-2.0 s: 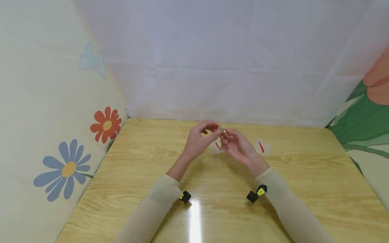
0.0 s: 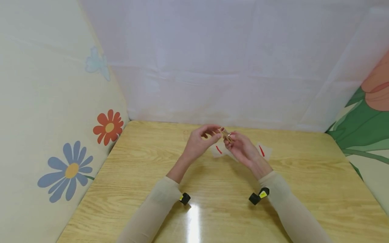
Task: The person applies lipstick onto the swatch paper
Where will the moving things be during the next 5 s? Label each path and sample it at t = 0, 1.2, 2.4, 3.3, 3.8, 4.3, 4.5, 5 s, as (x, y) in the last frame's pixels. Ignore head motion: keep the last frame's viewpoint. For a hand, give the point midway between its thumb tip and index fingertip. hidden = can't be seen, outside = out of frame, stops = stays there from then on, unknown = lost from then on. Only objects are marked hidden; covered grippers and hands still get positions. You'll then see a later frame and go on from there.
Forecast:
clear lipstick cap: hidden hidden (189, 132) (204, 136) (208, 137) (212, 138) (213, 139) (216, 139)
left hand: (207, 130) (175, 132) (186, 129) (205, 134) (207, 138) stops

